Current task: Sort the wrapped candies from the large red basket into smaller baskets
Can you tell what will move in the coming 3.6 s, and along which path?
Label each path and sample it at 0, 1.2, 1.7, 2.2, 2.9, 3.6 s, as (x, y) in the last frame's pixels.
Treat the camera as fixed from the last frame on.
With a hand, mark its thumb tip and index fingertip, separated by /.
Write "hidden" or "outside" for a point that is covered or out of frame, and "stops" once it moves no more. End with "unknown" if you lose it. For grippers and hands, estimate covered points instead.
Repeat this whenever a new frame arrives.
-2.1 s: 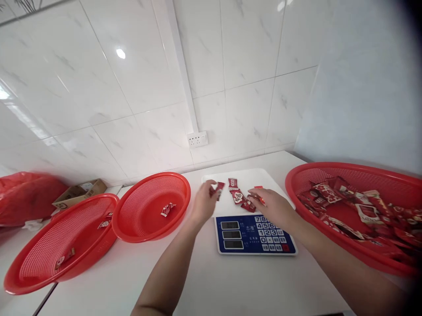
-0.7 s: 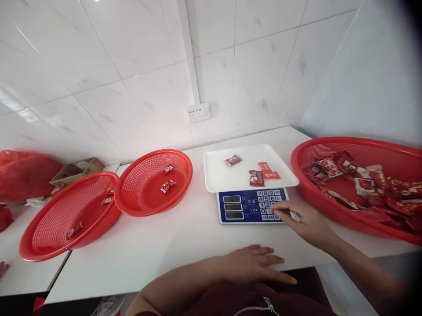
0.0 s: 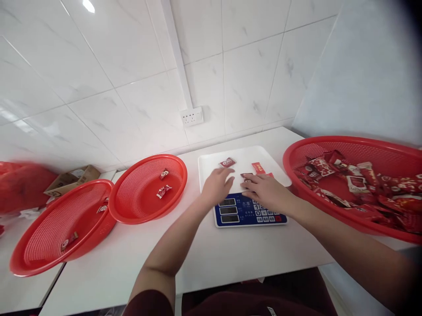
bunch of red and orange candies: (258, 174) (222, 179) (207, 203) (175, 197) (147, 191) (147, 191)
left hand: (234, 179)/(238, 175) (206, 184)/(215, 179) (202, 191)/(214, 193) unknown
right hand: (243, 191)/(241, 188) (222, 185)/(217, 179) (212, 220)/(203, 200) (274, 225)/(268, 219) (268, 243)/(263, 242) (267, 241)/(262, 240)

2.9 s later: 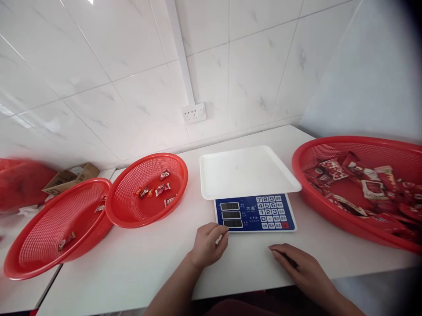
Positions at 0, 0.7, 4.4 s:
left hand: (225, 233)/(229, 231) (217, 220)/(219, 228) (205, 205)/(209, 213)
right hand: (274, 252)/(268, 250) (272, 249)/(267, 247) (315, 178)/(316, 177)

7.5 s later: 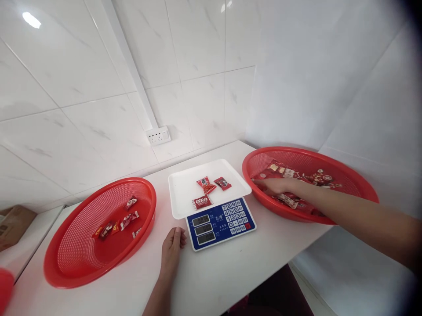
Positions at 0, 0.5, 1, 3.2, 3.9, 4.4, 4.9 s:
bunch of red wrapped candies: hidden hidden (265, 177) (217, 192) stops
orange-red wrapped candy: hidden hidden hidden hidden hidden (259, 171) (255, 164)

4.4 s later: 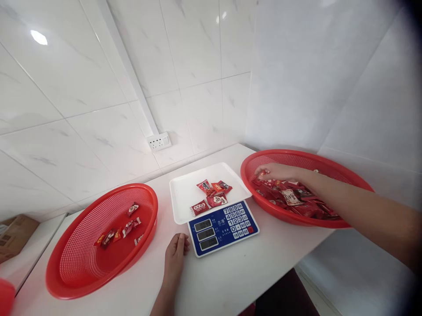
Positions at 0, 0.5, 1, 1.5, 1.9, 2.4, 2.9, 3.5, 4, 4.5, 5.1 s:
red candy with white dots: hidden (263, 187) (263, 187) (263, 187) (252, 252) (235, 254) (249, 272) (244, 275) (214, 224) (190, 196) (190, 196)
orange-red wrapped candy: (260, 174) (255, 167) (226, 191) (229, 195) stops
left hand: (185, 233)/(189, 240) (184, 233)/(189, 241) (183, 233)/(188, 242) (181, 233)/(186, 241) (246, 273)/(239, 258) (228, 250)/(222, 256) (244, 272)/(239, 282) (242, 275)/(238, 285) (212, 225)/(208, 221) (190, 209)/(190, 205) (197, 262)/(200, 263)
right hand: (259, 177)/(255, 178) (252, 165)/(249, 167) (221, 188)/(222, 189) (254, 175)/(250, 176) (249, 229)/(243, 225) (240, 255)/(243, 271) (247, 276)/(255, 299) (243, 277)/(257, 295) (246, 274)/(242, 279) (253, 263)/(248, 267) (243, 254)/(242, 258)

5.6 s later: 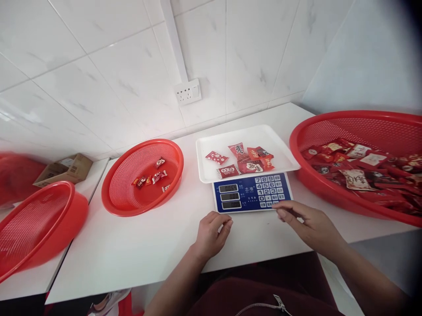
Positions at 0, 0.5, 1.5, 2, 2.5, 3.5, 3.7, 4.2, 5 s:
small red plastic basket: (36, 228) (36, 228) (36, 228) (36, 228) (36, 228) (36, 228) (36, 228) (36, 228) (79, 205)
bunch of red wrapped candies: (251, 162) (251, 162) (251, 162) (251, 162) (251, 162) (237, 159) (245, 158) stops
red candy with white dots: (216, 158) (216, 158) (216, 158) (216, 158) (216, 158) (224, 154) stops
orange-red wrapped candy: (266, 162) (267, 163) (244, 233) (242, 233) hidden hidden hidden hidden hidden
left hand: (229, 221)/(233, 222) (229, 222)/(233, 225) (249, 246)/(240, 236) (246, 243)/(241, 241) (246, 248)/(244, 236) (242, 241)/(240, 233) (240, 239)/(239, 232) (181, 197)/(177, 186) (127, 186)/(126, 186)
right hand: (276, 209)/(272, 209) (267, 162)/(266, 157) (240, 232)/(239, 235) (239, 232)/(239, 238) (340, 165)/(338, 147) (227, 166)/(224, 158) (244, 174)/(239, 169) (240, 239)/(240, 242) (240, 236)/(237, 239)

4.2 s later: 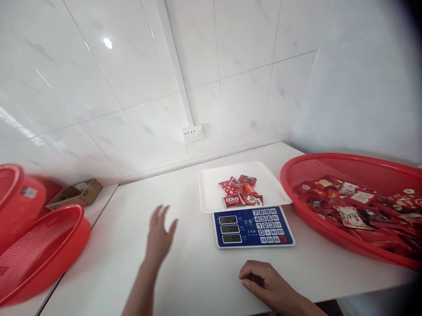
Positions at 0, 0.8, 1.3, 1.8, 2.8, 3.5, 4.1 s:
small red plastic basket: (38, 253) (94, 226) (163, 197) stops
bunch of red wrapped candies: (245, 190) (245, 190) (245, 190) (245, 190) (245, 190) (253, 192) (239, 180)
red candy with white dots: (227, 186) (227, 186) (227, 186) (231, 188) (195, 178) (181, 198) (181, 198)
left hand: (183, 224)/(181, 214) (135, 211)/(132, 211) (182, 217)/(182, 208) (241, 204)/(231, 174) (191, 179)/(198, 172) (267, 196)/(260, 180) (251, 182)/(242, 179)

